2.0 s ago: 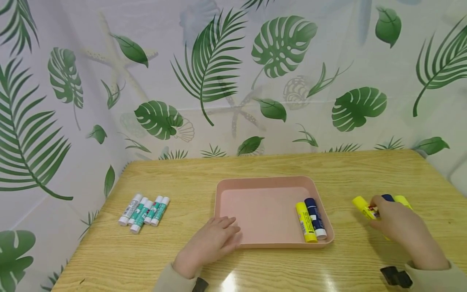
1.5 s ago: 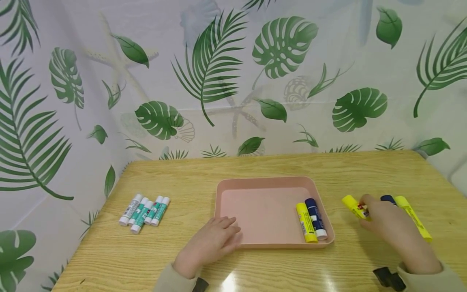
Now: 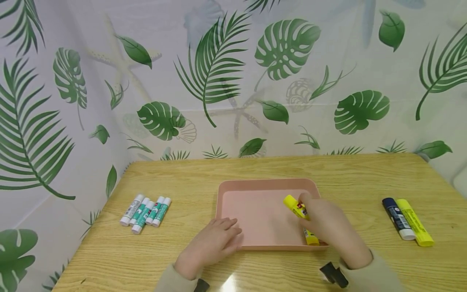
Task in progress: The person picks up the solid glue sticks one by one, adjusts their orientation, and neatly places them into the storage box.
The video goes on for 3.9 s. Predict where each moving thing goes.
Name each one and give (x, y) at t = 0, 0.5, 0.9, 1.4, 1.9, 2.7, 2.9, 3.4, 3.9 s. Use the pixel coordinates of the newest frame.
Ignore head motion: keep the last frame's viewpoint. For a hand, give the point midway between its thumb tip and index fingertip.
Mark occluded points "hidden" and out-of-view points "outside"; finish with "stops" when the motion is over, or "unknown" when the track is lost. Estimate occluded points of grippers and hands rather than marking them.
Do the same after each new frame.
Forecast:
yellow glue stick: (302, 213) (300, 213) (298, 215) (293, 218) (290, 222) (289, 226) stops
right hand: (301, 207) (300, 207) (297, 208) (291, 210) (290, 214) stops

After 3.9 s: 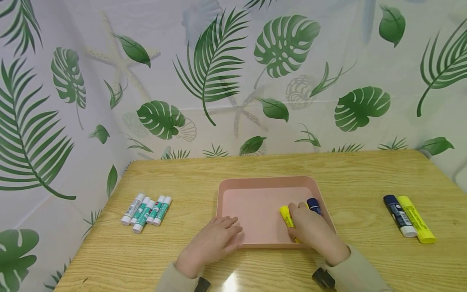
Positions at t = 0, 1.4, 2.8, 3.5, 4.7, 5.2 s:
right hand: (292, 216) (292, 215) (290, 204) (295, 201) (333, 195) (344, 194)

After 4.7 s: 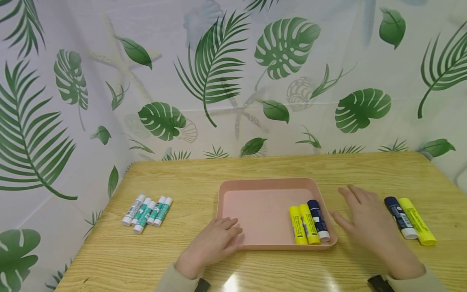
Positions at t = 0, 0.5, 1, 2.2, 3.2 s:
right hand: (334, 197) (345, 195) (354, 194) (379, 198) (387, 202)

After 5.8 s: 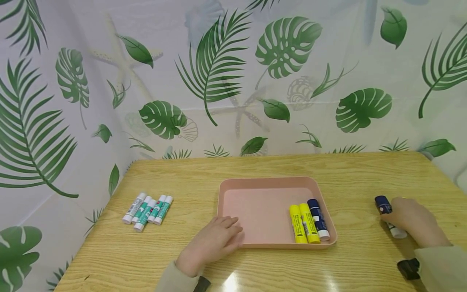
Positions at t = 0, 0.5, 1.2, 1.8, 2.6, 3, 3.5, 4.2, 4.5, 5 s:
navy blue glue stick: hidden hidden (377, 213) (354, 210) (317, 213) (306, 213) (290, 213) (276, 216) (276, 218) (276, 223)

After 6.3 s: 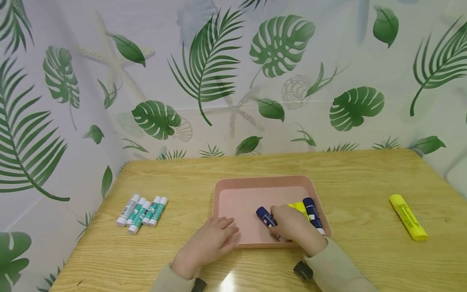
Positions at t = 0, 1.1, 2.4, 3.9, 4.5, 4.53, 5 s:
navy blue glue stick: (272, 224) (272, 223) (278, 223) (282, 223) stops
right hand: (274, 219) (272, 214) (274, 222) (278, 221) (274, 208) (274, 207) (273, 202)

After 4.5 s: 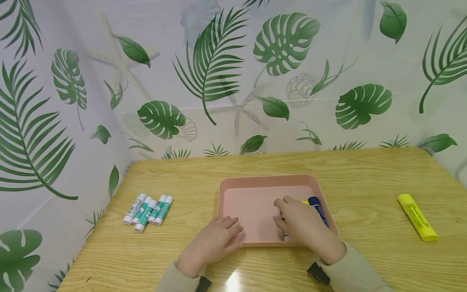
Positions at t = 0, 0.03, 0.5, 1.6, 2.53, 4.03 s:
right hand: (279, 207) (278, 206) (277, 201) (293, 201) (350, 185) unknown

